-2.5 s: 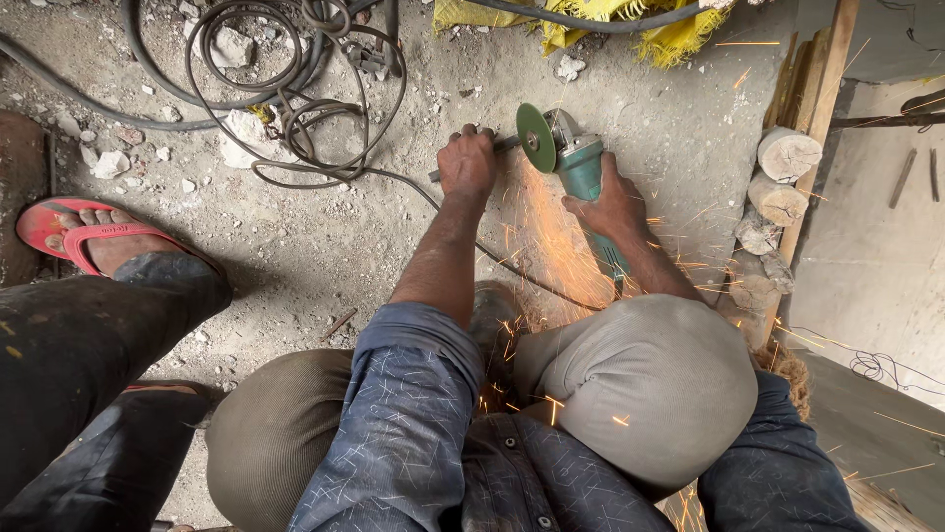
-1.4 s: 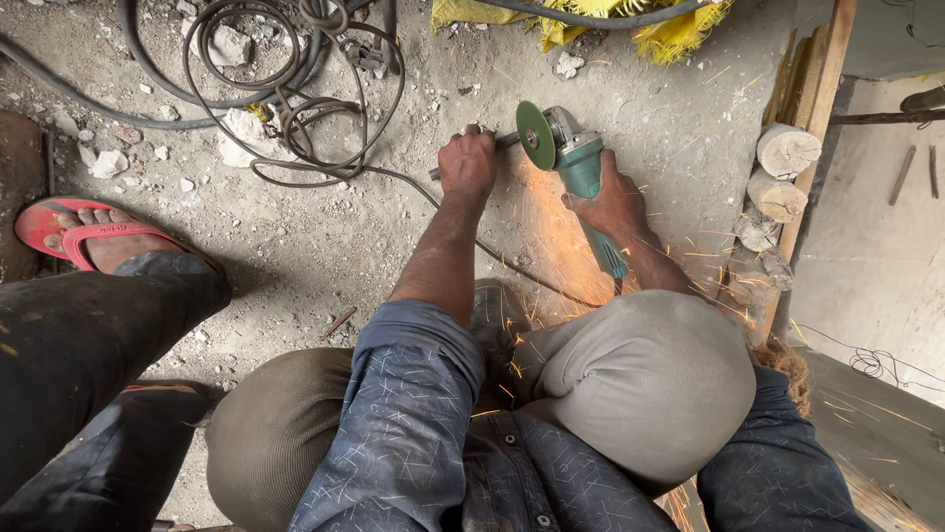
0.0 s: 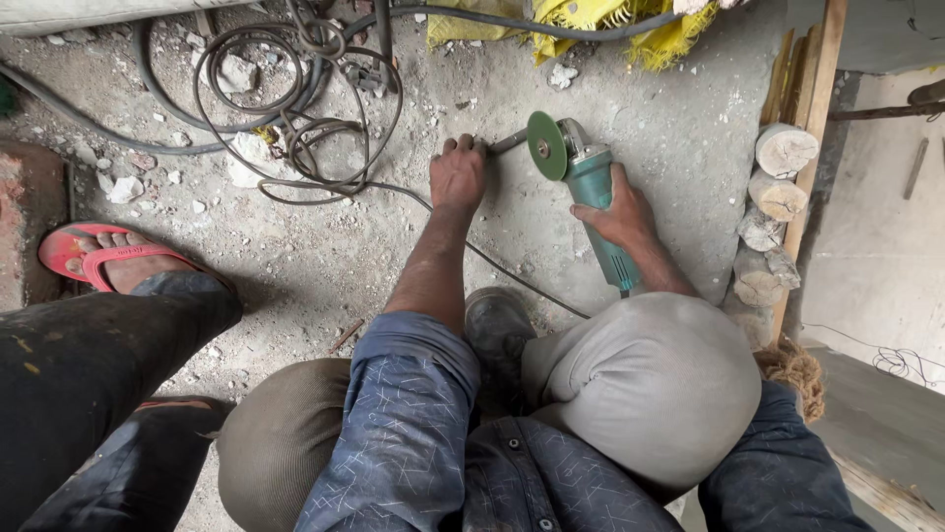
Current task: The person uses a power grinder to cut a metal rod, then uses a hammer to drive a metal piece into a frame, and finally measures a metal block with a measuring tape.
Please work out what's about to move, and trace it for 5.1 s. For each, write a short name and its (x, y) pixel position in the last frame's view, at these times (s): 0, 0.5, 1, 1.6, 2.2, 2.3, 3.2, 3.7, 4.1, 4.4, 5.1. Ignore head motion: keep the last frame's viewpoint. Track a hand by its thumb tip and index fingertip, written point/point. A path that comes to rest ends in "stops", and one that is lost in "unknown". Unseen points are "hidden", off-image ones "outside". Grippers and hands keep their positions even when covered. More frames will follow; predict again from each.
green angle grinder: (589, 180) (583, 174) (574, 173) (573, 172) (571, 169) (571, 169) (572, 172) (572, 173) (572, 178) (607, 189) (620, 176)
grey metal rod: (489, 151) (484, 148) (480, 152) (479, 152) (479, 152) (478, 152) (477, 153) (474, 153) (474, 155) stops
left hand: (472, 163)/(477, 152) (468, 162)/(474, 147) (471, 166)/(473, 154) (475, 161)/(475, 151) (478, 163)/(477, 155) (483, 158)/(477, 152) (478, 156)/(479, 152) (476, 154)/(478, 152) (476, 161)/(478, 150) (509, 181)/(514, 151) (597, 277)/(612, 222)
right hand: (574, 212)/(608, 166) (568, 204)/(603, 154) (561, 204)/(599, 153) (559, 203)/(601, 148) (558, 201)/(599, 146) (558, 201)/(600, 147) (558, 203)/(596, 151) (559, 205)/(599, 147) (558, 208)/(590, 167) (590, 205)/(605, 180) (623, 170)/(600, 174)

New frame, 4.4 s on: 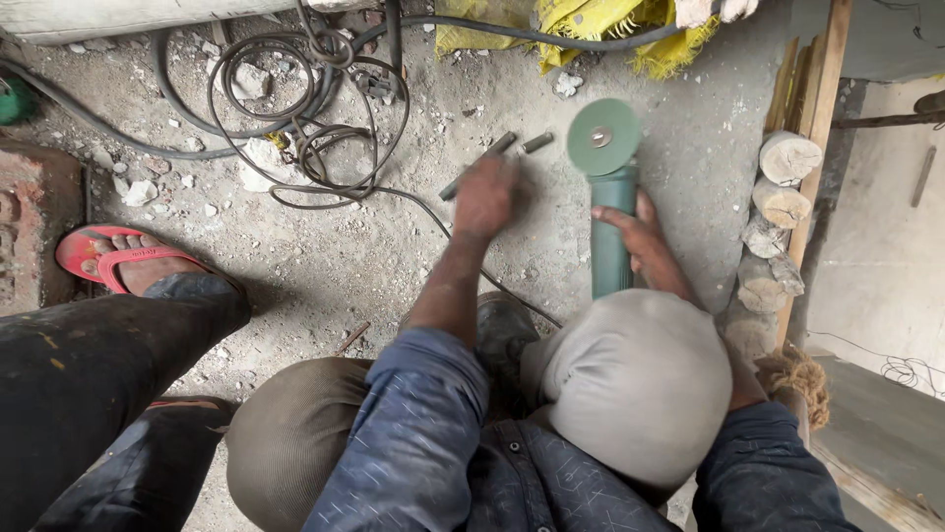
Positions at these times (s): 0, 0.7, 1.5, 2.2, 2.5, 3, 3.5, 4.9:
grey metal rod: (478, 166) (478, 166) (477, 159) (473, 146) (453, 175) (142, 97) outside outside
left hand: (515, 186)/(520, 157) (601, 282)/(616, 228) (477, 175)/(475, 160) (474, 156)/(476, 152) (439, 178)/(443, 184) (180, 143)/(183, 134) outside outside
right hand: (595, 211)/(609, 187) (627, 177)/(605, 181) (612, 218)/(641, 216) outside outside outside outside (391, 17)/(399, 25)

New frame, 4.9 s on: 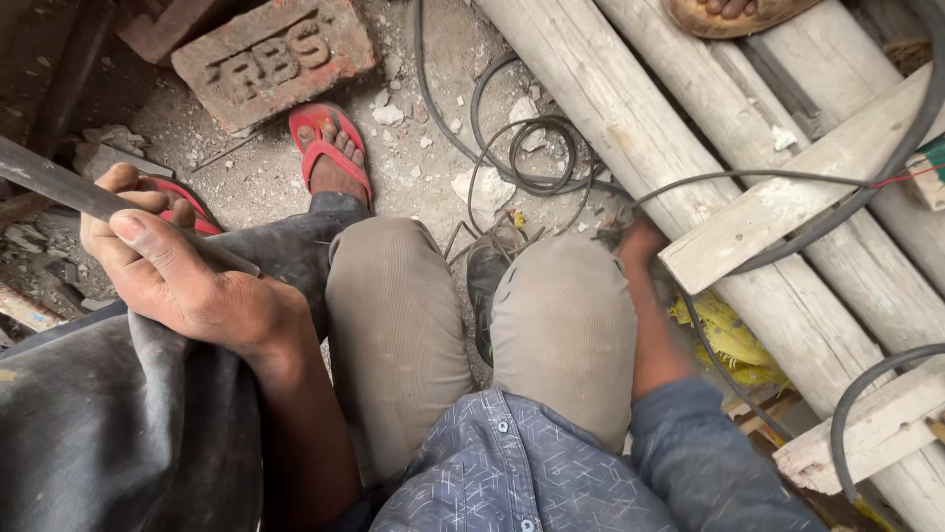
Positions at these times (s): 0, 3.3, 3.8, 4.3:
right hand: (643, 204)/(636, 201) (580, 61)/(594, 2) (590, 80)/(602, 28) (605, 69)/(601, 33)

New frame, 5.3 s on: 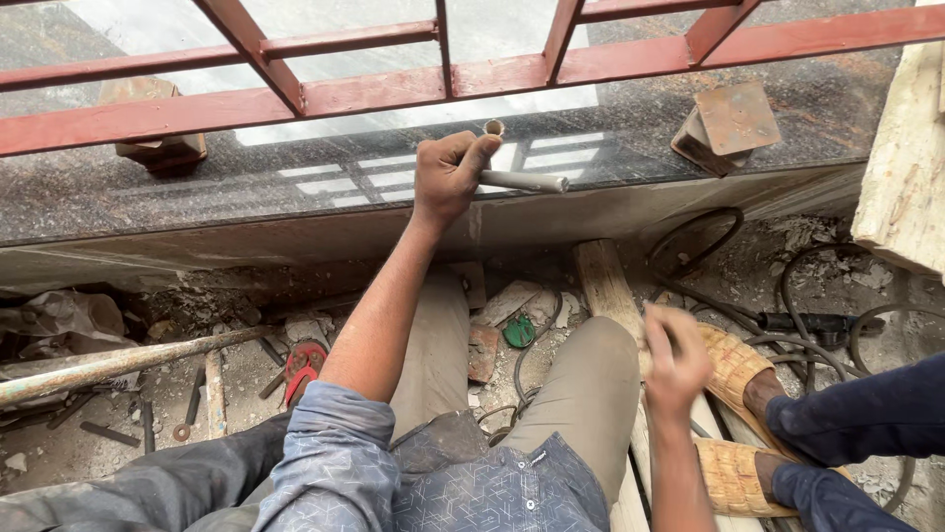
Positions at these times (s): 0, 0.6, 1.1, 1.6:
grey metal rod: (505, 179) (414, 157) (455, 138) hidden
left hand: (492, 136)/(474, 174) (404, 183)/(394, 151) (465, 144)/(446, 131) (497, 112)/(498, 106)
right hand: (647, 321)/(648, 310) (513, 116)/(509, 104) (507, 119)/(501, 108) (516, 119)/(507, 113)

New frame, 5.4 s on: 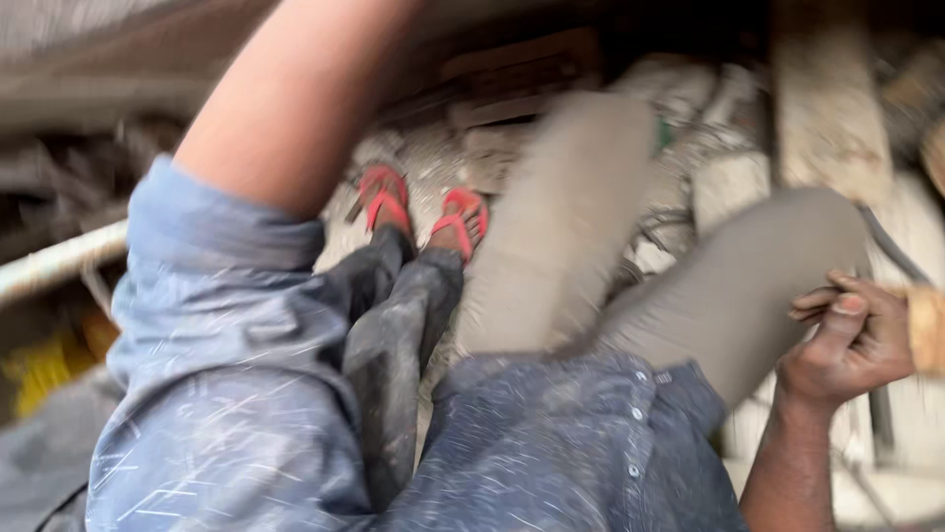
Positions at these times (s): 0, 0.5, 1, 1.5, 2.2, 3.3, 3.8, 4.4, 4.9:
hammer with metal handle: hidden hidden hidden (479, 123) hidden outside (582, 38) (534, 91) (524, 97)
right hand: (844, 298)/(820, 289) (253, 258)/(241, 250) (262, 227)/(256, 209) (515, 190)/(504, 156) unknown

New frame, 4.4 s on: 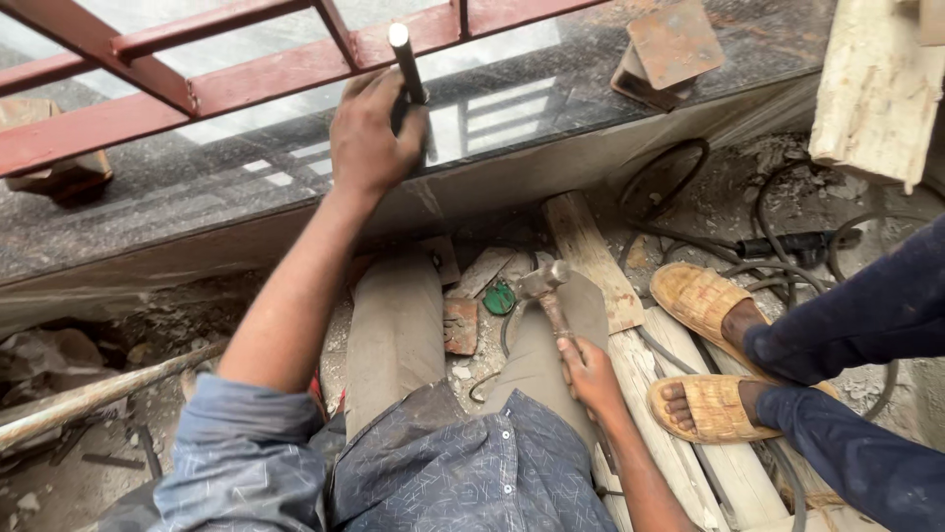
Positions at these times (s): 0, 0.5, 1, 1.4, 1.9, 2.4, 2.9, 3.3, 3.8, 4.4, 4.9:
grey metal rod: (408, 66) (408, 71) (400, 66) (399, 60) (370, 88) (405, 89) (432, 103) (371, 97) (415, 144) (460, 79) (432, 78)
hammer with metal handle: (561, 328) (554, 328) (557, 325) (559, 327) (558, 325) (557, 324) (572, 372) (496, 350) (483, 377) stops
left hand: (419, 101)/(409, 82) (423, 81)/(416, 92) (417, 76)/(410, 88) (408, 64)/(412, 80) (405, 89)/(401, 80) (422, 93)/(421, 90) (419, 92)/(426, 88) (392, 91)/(396, 88) (414, 112)/(418, 101) (401, 100)/(397, 81) (411, 102)/(401, 104)
right hand: (564, 337)/(562, 357) (553, 339)/(556, 355) (556, 333)/(558, 350) (557, 337)/(565, 351) (554, 333)/(558, 354) (554, 332)/(559, 357) (558, 359)/(559, 381) (497, 370)/(497, 327) (438, 297)/(461, 231) (492, 61)/(489, 49) (440, 56)/(433, 42)

